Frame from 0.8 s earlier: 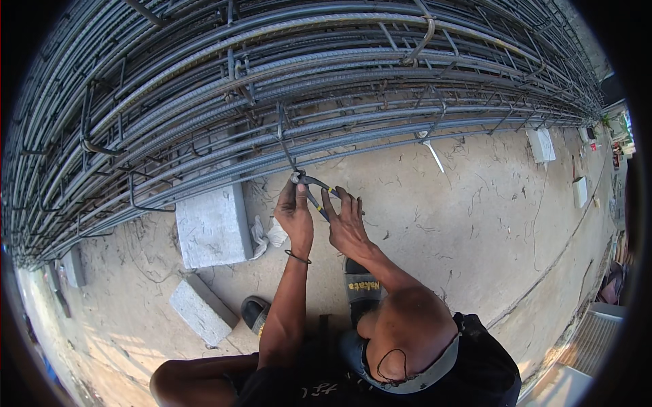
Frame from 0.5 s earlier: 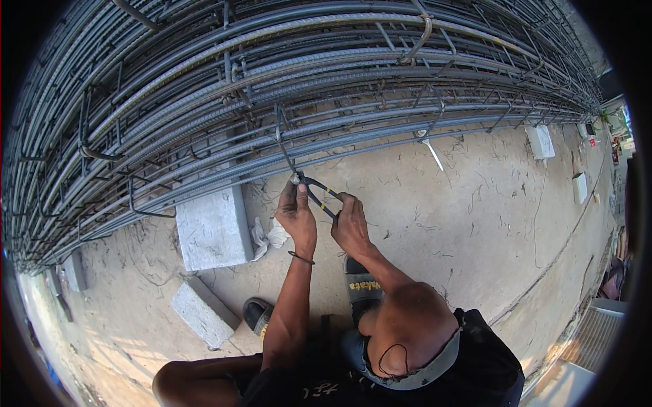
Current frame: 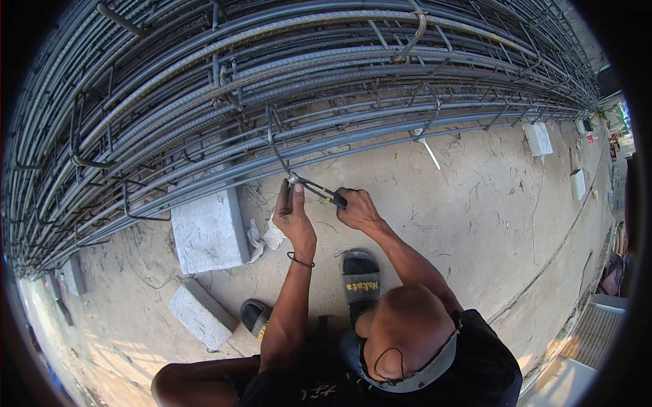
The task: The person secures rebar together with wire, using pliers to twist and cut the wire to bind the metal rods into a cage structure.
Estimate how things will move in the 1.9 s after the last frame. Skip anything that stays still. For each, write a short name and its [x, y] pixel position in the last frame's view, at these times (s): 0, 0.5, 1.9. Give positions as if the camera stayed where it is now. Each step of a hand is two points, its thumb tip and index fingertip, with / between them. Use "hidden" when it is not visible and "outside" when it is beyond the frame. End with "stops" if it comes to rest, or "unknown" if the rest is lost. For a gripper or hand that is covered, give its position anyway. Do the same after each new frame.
left hand: [294, 188]/[289, 180] [304, 185]/[309, 175] [319, 162]/[323, 176]
right hand: [342, 205]/[339, 197] [356, 196]/[358, 176] [357, 194]/[359, 182]

